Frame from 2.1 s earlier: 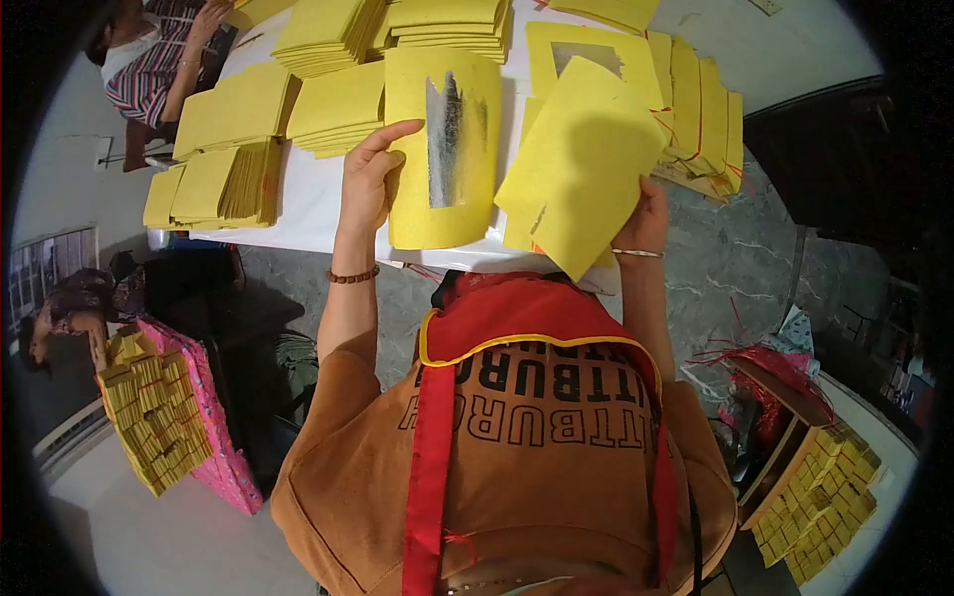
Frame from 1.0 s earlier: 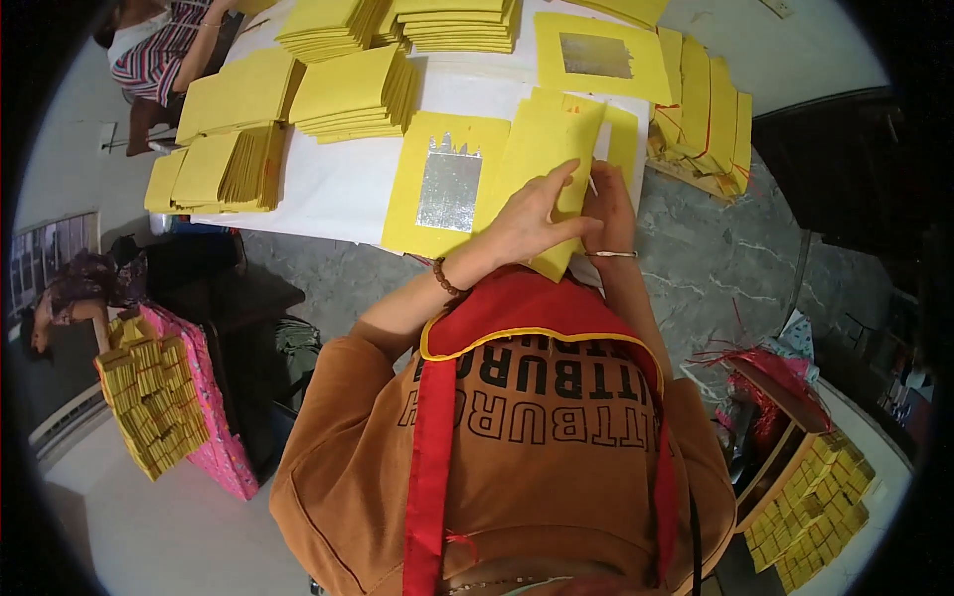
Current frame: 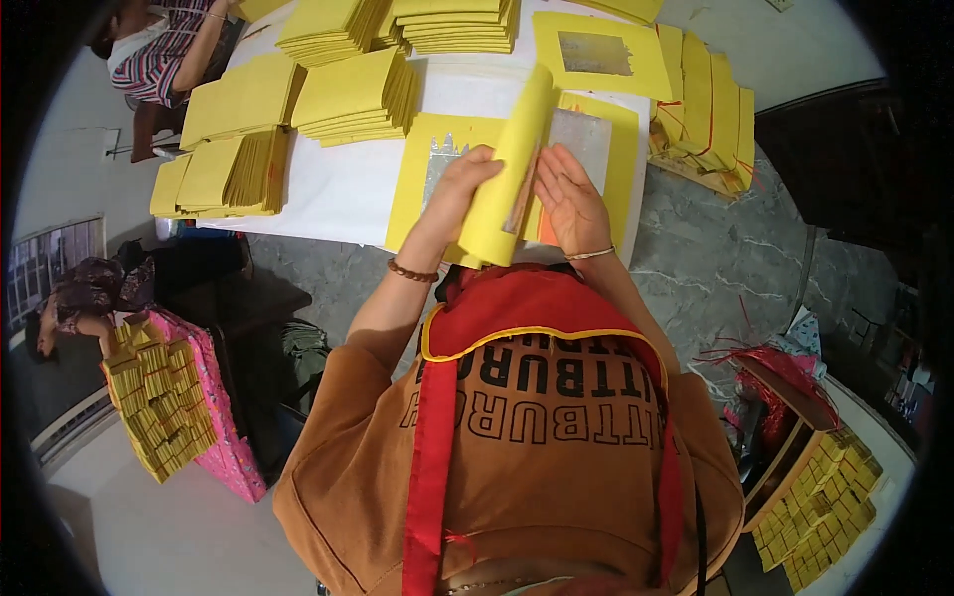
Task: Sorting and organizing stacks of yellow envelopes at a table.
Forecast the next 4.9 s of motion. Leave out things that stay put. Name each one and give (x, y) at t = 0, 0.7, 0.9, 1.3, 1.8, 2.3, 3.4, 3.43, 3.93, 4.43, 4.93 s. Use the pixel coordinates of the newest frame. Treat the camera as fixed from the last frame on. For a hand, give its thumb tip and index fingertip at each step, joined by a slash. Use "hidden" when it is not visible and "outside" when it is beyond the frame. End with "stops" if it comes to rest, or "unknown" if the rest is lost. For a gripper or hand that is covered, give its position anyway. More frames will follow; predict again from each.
bunch of yellow foil-patched paper sheets: (511, 167) (503, 160) (488, 171) (477, 166) (479, 166) (481, 167) (494, 177) (495, 177) (509, 180) (496, 189) (509, 191)
yellow paper sheet with silver foil patch: hidden hidden hidden hidden hidden hidden (461, 171) (453, 176) (369, 214) (330, 212) (333, 213)
left hand: (497, 166)/(508, 159) (469, 162)/(465, 168) (509, 180)/(502, 183) (527, 190)/(508, 196) (536, 195)/(510, 198) (537, 198)/(517, 179) (476, 160)/(468, 144) (466, 159)/(467, 148) (340, 198)/(345, 192) (326, 183)/(307, 162) (435, 198)/(399, 175)
right hand: (566, 173)/(558, 147) (553, 166)/(574, 139) (540, 161)/(515, 143) (539, 145)/(498, 145) (544, 148)/(512, 138) (553, 148)/(511, 137) (511, 169)/(497, 164) (512, 167)/(499, 162) (557, 149)/(541, 143) (540, 152)/(527, 146) (561, 153)/(545, 144)

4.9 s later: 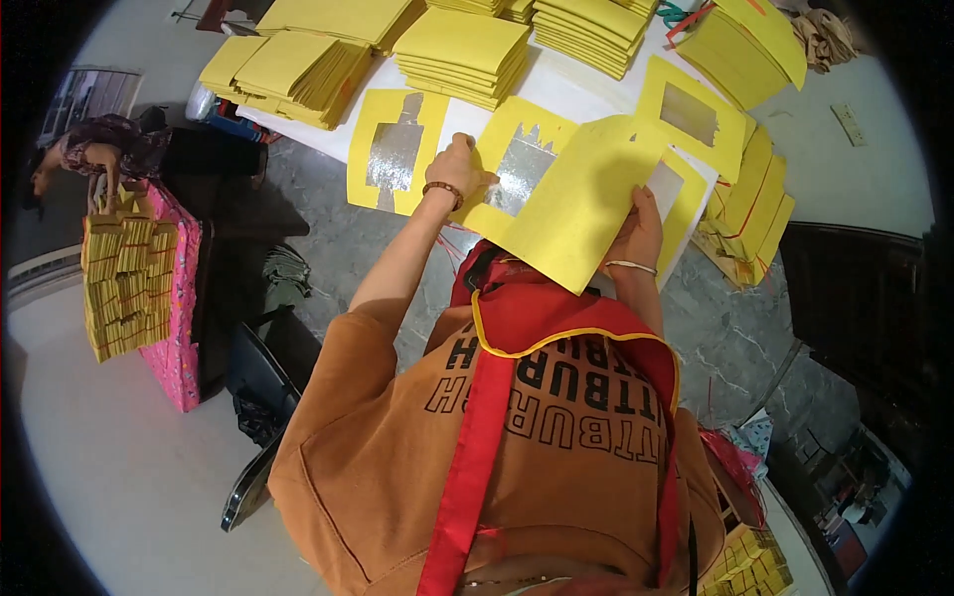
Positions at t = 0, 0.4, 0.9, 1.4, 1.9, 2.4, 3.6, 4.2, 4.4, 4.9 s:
yellow paper sheet with silver foil patch: (519, 173) (551, 166) hidden hidden hidden hidden hidden hidden hidden hidden
bunch of yellow foil-patched paper sheets: (578, 201) (599, 200) (603, 194) (605, 202) (618, 214) (616, 209) (695, 200) (668, 200) stops
yellow paper sheet with silver foil patch: (394, 152) (394, 152) (394, 152) (395, 150) (390, 172) hidden hidden hidden hidden hidden
left hand: (493, 178)/(467, 143) (497, 171)/(491, 151) (607, 231)/(626, 201) (460, 148)/(445, 129) (378, 180)/(376, 159) (620, 240)/(642, 218) (639, 179)/(651, 170) (614, 188)/(614, 117) (615, 189)/(618, 135) (617, 165)/(619, 141)
right hand: (639, 188)/(628, 174) (643, 196)/(636, 181) (649, 205)/(642, 193) (643, 210)/(650, 191) (670, 229)/(670, 206) (656, 232)/(658, 213) (759, 260)/(767, 238) (698, 247)/(727, 231) (693, 257)/(714, 237) (694, 253)/(710, 232)

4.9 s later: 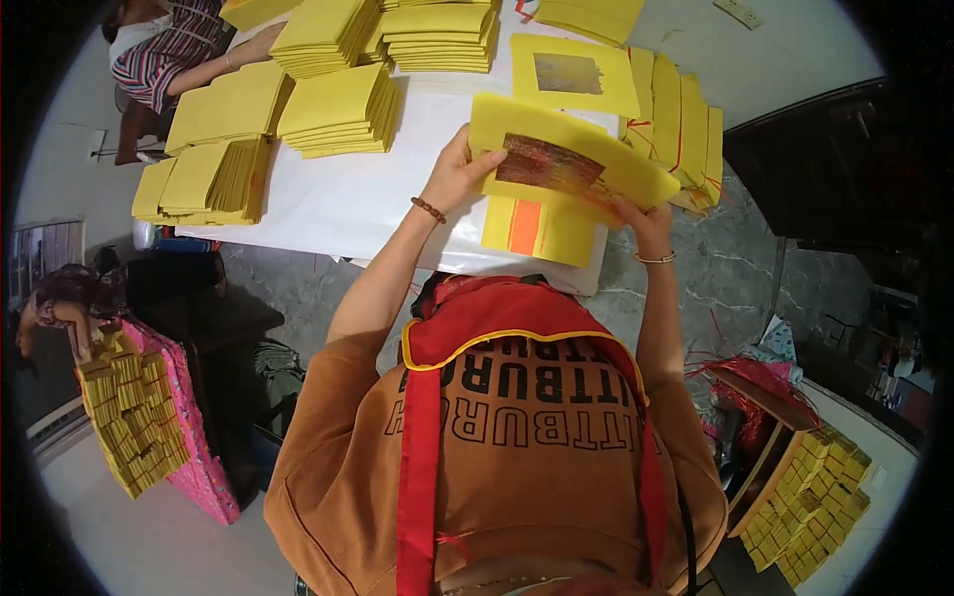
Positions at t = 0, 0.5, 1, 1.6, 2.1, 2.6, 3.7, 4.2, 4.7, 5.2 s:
bunch of yellow foil-patched paper sheets: (563, 161) (564, 177) (567, 190) (557, 226) (560, 194) (557, 197) (552, 200) (549, 205) (552, 192) (439, 195)
left hand: (504, 153)/(500, 130) (506, 159)/(504, 138) (542, 229)/(568, 196) (514, 240)/(531, 229) (514, 211)/(508, 193) (505, 205)/(508, 166) (559, 227)/(567, 183) (560, 249)/(568, 204) (554, 219)/(563, 195) (431, 215)/(436, 180)
right hand: (618, 201)/(627, 175) (625, 202)/(611, 188) (610, 219)/(595, 206) (589, 258)/(586, 245) (590, 227)/(603, 194) (584, 221)/(587, 201) (584, 227)/(608, 214) (595, 223)/(604, 236) (600, 205)/(617, 190) (468, 198)/(466, 190)

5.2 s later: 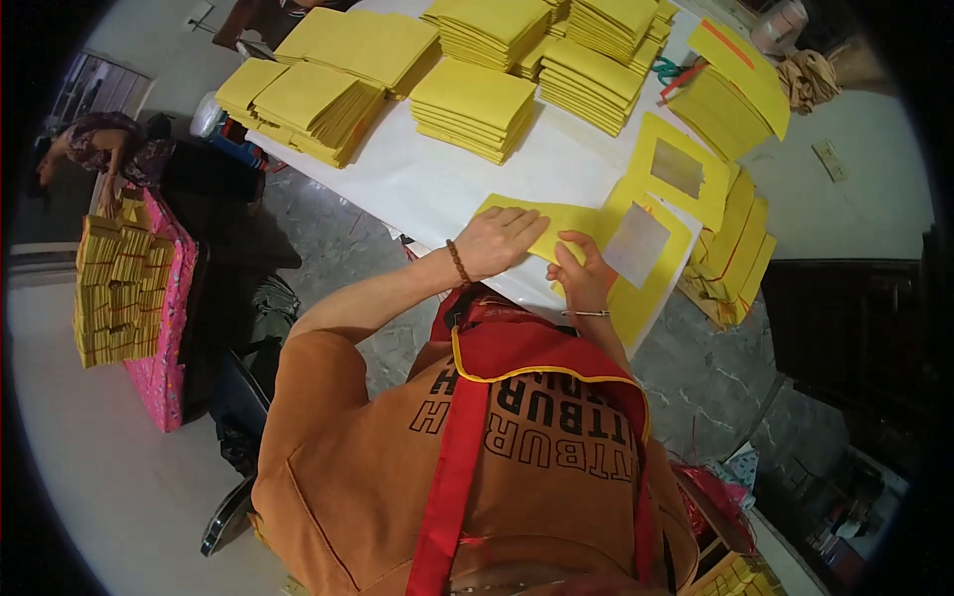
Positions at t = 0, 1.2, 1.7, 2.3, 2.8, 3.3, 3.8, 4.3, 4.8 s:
bunch of yellow foil-patched paper sheets: (540, 231) (475, 214) (474, 211) (475, 223) stops
stack of folded yellow papers: (474, 107) (474, 107) (474, 107) (479, 115) (488, 131) (508, 138) (513, 144) (552, 127) (578, 161)
left hand: (524, 246)/(543, 217) (465, 241)/(472, 220) (463, 233)/(470, 215) (445, 101)/(445, 117) (455, 137)/(447, 125) (472, 168)/(466, 98) (474, 178)/(480, 122) (482, 115)/(489, 84) (528, 125)/(534, 99)
right hand: (563, 245)/(562, 237) (509, 250)/(511, 232) (485, 252)/(481, 241) (501, 115)/(512, 112) (516, 146)/(532, 124) (533, 182)/(584, 116) (527, 180)/(581, 127) (598, 150)/(578, 146) (585, 179)/(566, 152)

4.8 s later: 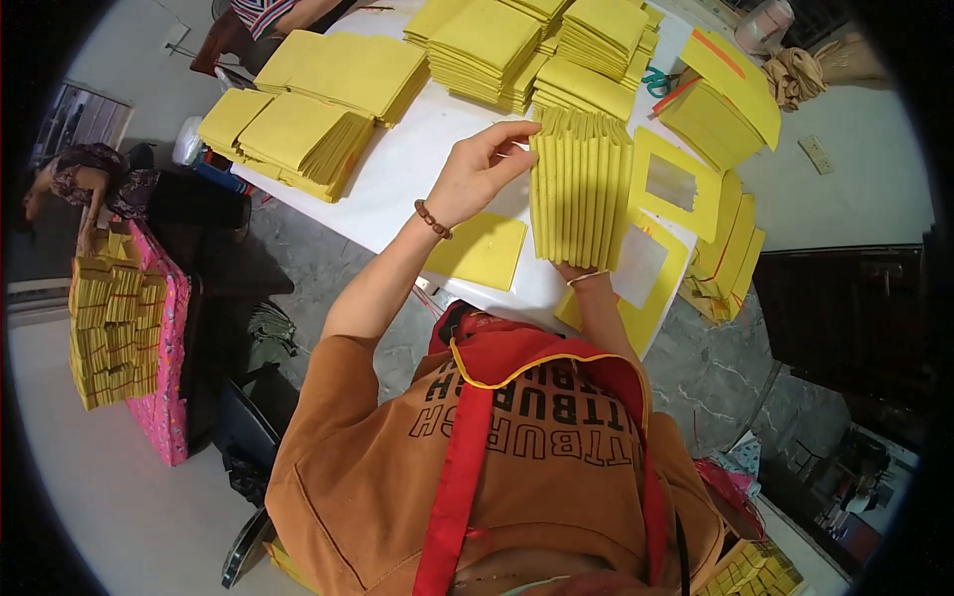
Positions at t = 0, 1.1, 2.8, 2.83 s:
stack of folded yellow papers: (580, 191) (562, 201) (540, 193) (540, 192)
left hand: (532, 160)/(535, 131) (538, 166)/(514, 143) (497, 181)/(514, 164) (497, 180)/(513, 162)

